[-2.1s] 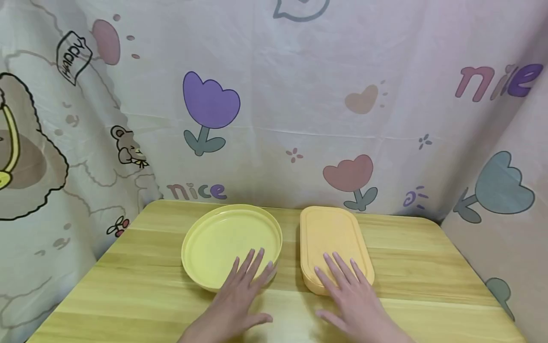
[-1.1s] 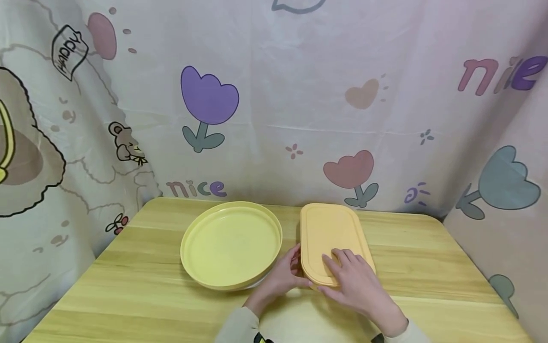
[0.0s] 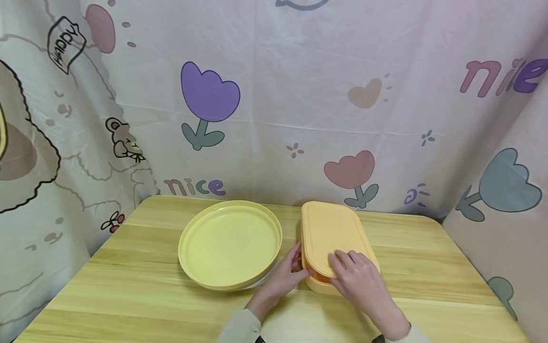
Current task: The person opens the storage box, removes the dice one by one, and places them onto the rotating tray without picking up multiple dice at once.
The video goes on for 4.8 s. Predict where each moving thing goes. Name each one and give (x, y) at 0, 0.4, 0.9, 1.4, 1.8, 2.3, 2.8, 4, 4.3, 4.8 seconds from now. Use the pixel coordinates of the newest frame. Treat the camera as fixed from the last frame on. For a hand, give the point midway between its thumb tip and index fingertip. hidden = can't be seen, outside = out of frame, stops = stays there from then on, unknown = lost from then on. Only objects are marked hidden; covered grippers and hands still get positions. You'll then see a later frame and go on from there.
orange plastic box lid: (337, 240) (341, 237) (357, 221) (384, 222) (399, 231) (397, 244) (396, 256) stops
left hand: (302, 258) (301, 259) (302, 260) (302, 260) (302, 259) (301, 260) (302, 260) (250, 287) stops
right hand: (328, 265) (343, 262) (369, 249) (402, 248) (422, 248) unknown

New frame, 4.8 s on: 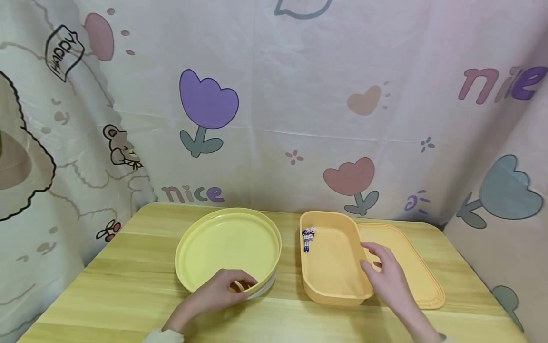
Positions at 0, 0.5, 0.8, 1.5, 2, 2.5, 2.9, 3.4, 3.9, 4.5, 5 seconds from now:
white die: (312, 230) (312, 230) (312, 230) (313, 230) (314, 229) (315, 217) (315, 212) (302, 226) (285, 238) (263, 250) (263, 250)
right hand: (360, 253) (329, 218) (317, 214) (308, 230) (308, 232) (309, 221) (308, 216) (296, 230) (279, 241) (255, 254) (256, 254)

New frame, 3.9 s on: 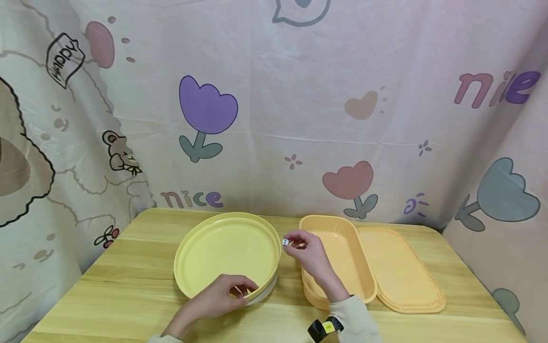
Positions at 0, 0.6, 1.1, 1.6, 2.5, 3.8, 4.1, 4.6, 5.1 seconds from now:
white die: (285, 242) (263, 254) (262, 254) (256, 265) stops
right hand: (278, 245) (255, 259) (255, 259) (257, 255) (273, 233) (305, 257) stops

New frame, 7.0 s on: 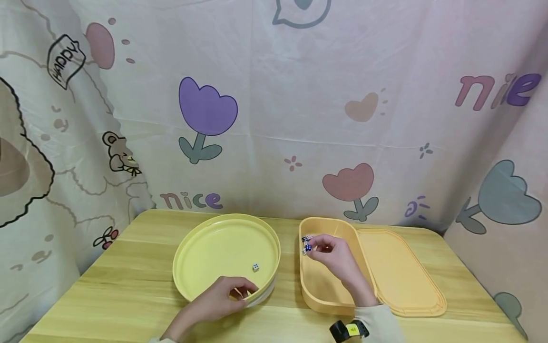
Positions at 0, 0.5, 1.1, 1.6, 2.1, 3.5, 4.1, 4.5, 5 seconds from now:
dark blue die: (307, 248) (293, 248) (272, 249) (272, 250) (259, 275) stops
right hand: (302, 253) (286, 253) (265, 254) (264, 255) (264, 254) (301, 228) (309, 237) (308, 247) (308, 249)

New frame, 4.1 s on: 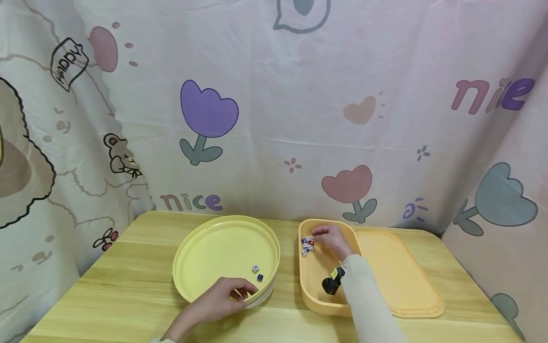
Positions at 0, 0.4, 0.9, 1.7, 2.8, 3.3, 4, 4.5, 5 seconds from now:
red die: (312, 243) (311, 243) (311, 243) (311, 239) (299, 235) (290, 242) (267, 258) (264, 266) (264, 266)
right hand: (309, 239) (307, 248) (307, 250) (305, 245) (293, 240) (283, 247) (261, 262) (263, 259) (272, 244)

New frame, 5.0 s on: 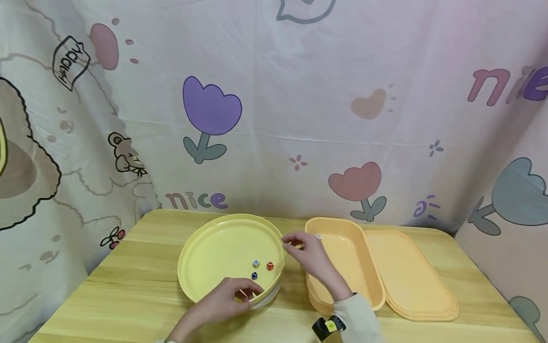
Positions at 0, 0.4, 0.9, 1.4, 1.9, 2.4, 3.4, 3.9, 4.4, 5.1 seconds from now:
white die: (318, 237) (318, 237) (318, 237) (319, 241) (320, 241) (319, 238) (312, 234) (296, 239) (263, 254) (261, 258)
right hand: (278, 244) (305, 224) (314, 235) (316, 245) (315, 245) (314, 241) (306, 236) (291, 241) (258, 257) (254, 262)

